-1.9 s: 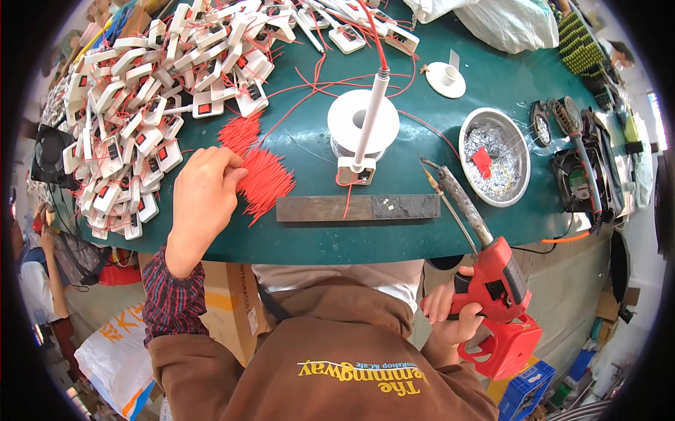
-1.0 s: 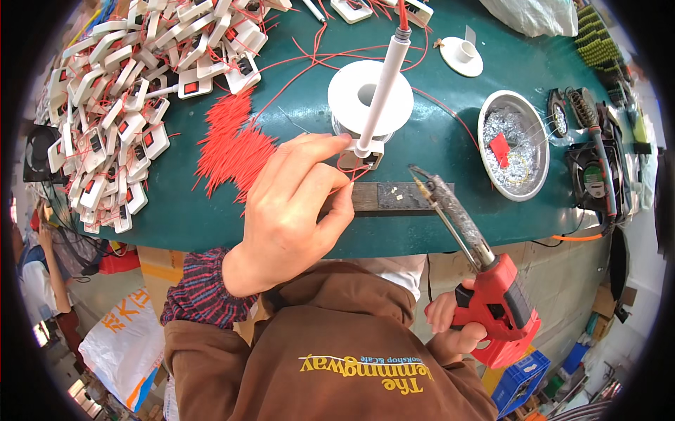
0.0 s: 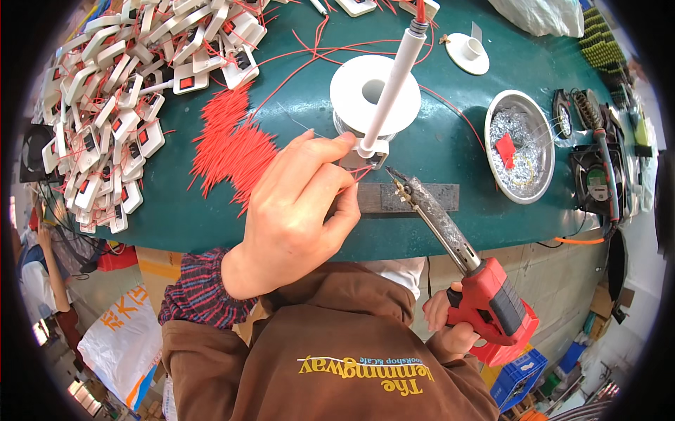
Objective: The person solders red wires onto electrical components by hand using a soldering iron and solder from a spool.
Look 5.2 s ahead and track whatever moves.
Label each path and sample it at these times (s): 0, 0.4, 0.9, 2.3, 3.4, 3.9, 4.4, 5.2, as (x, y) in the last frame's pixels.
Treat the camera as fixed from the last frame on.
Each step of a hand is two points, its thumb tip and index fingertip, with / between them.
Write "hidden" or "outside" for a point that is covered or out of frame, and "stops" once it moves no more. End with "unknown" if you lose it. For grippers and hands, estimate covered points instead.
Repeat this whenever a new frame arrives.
red soldering gun: (485, 286) (479, 274) (510, 266) (536, 284) (535, 295) (534, 288) (511, 286) (475, 277)
white switch housing with stem: (378, 119) (371, 116) (166, 5) hidden hidden hidden hidden hidden
white switch housing with stem: hidden hidden hidden (479, 40) (350, 113) (351, 114) (356, 116) (365, 114)
left hand: (343, 184)/(339, 186) (341, 183)/(341, 180) outside (446, 3)/outside (341, 173)/(355, 149) (323, 188)/(353, 174) (339, 191)/(345, 187) (326, 186)/(340, 177)
right hand: (452, 338)/(449, 289) (457, 329)/(444, 278) (497, 315)/(481, 267) (514, 314)/(507, 273) (512, 325)/(504, 280) (512, 318)/(503, 277) (479, 335)/(477, 280) (439, 339)/(441, 291)

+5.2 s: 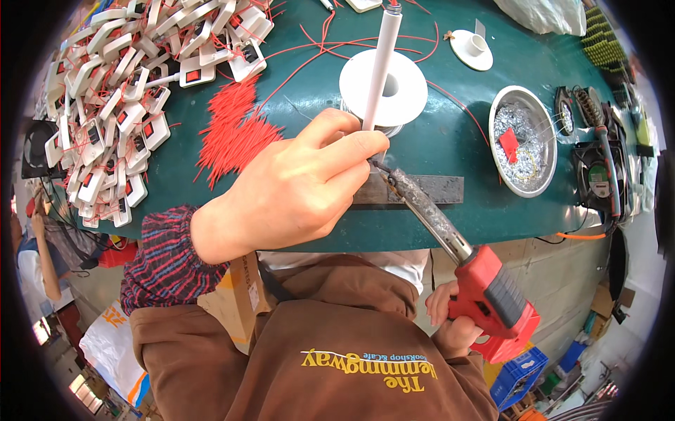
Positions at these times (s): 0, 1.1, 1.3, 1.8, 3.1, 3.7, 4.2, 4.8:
red soldering gun: (479, 272) (488, 277) (498, 274) (514, 273) (495, 284) (478, 287) (481, 278) (492, 273)
left hand: (333, 178)/(347, 169) (336, 175)/(348, 167) (335, 175)/(351, 167) (274, 146)/(279, 136) (317, 194)/(317, 191) stops
right hand: (443, 333)/(445, 286) (459, 330)/(462, 278) (473, 326)/(467, 270) (496, 319)/(481, 266) (477, 336)/(472, 280) (453, 342)/(435, 315) (458, 336)/(451, 282) (483, 326)/(462, 272)

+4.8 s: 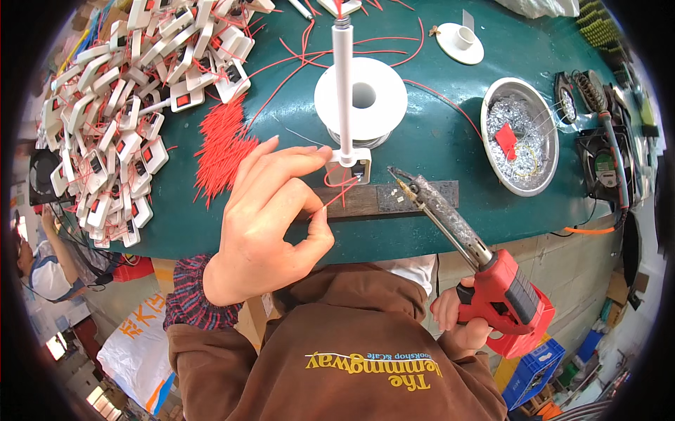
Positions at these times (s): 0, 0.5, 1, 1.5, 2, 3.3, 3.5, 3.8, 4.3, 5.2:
red soldering gun: (496, 277) (526, 268) (526, 260) (529, 268) (526, 263) (527, 274) stops
white switch housing with stem: (346, 128) (248, 51) outside hidden hidden hidden hidden hidden hidden hidden
white switch housing with stem: hidden hidden hidden hidden hidden (329, 179) (215, 161) (366, 173) (356, 117) (355, 122)
left hand: (307, 210)/(308, 206) (265, 109)/(268, 78) outside outside outside (327, 208)/(330, 168) (228, 199)/(203, 167) (356, 218)/(382, 213) (351, 158)/(371, 143) (341, 170)/(365, 158)
right hand: (485, 332)/(466, 276) (511, 319)/(491, 263) (515, 307)/(497, 259) (514, 309)/(500, 267) (510, 306)/(498, 265) (505, 314)/(494, 269) stops

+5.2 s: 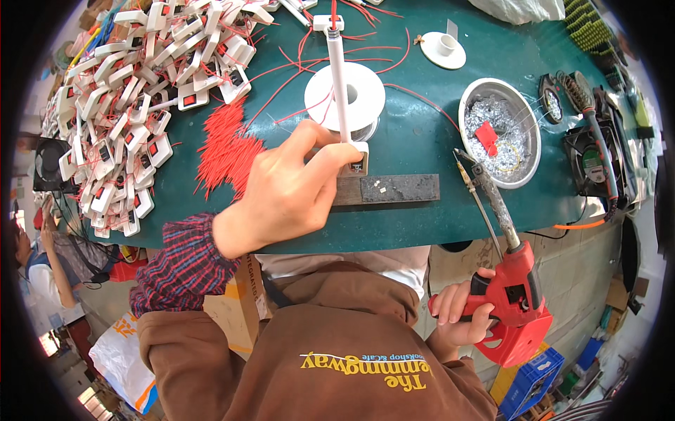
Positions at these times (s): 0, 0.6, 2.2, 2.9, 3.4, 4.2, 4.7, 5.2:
red soldering gun: (516, 267) (515, 269) (517, 273) (516, 273) (510, 281) (470, 272) (478, 273) (480, 272)
left hand: (331, 164)/(352, 152) (340, 164)/(354, 152) (328, 169)/(352, 158) (338, 174)/(365, 166) (332, 177)/(342, 162) (333, 169)/(349, 164) stops
right hand: (496, 308)/(483, 264) (494, 309)/(481, 266) (494, 312)/(482, 268) (495, 311)/(483, 267) (485, 327)/(476, 273) (450, 330)/(441, 284) (444, 334)/(454, 280) (463, 328)/(450, 274)

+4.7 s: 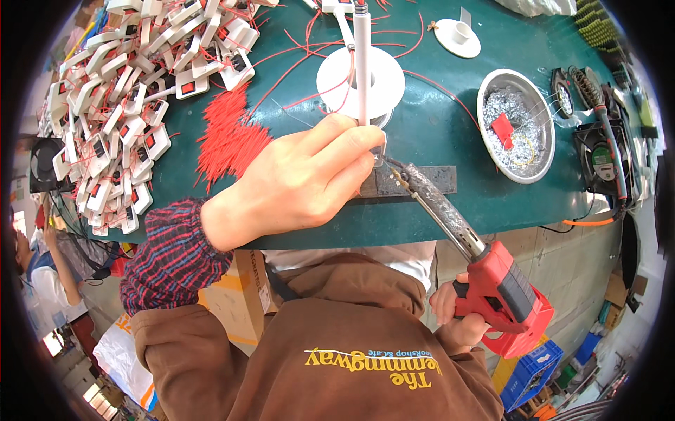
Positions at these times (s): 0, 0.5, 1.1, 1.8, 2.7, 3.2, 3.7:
red soldering gun: (489, 267) (493, 268) (510, 256) (519, 249) (515, 260) (503, 264) (484, 273)
short red wire: hidden hidden hidden hidden (306, 146) (359, 174) (370, 165)
left hand: (346, 160)/(361, 154) (346, 159)/(364, 155) (346, 178)/(375, 162) (231, 127)/(224, 124) (294, 150)/(292, 145) (328, 178)/(333, 169) (351, 178)/(352, 170)
right hand: (456, 329)/(464, 273) (476, 324)/(462, 268) (495, 306)/(477, 256) (506, 295)/(488, 249) (497, 308)/(481, 262) (485, 313)/(470, 264) (483, 333)/(458, 274)

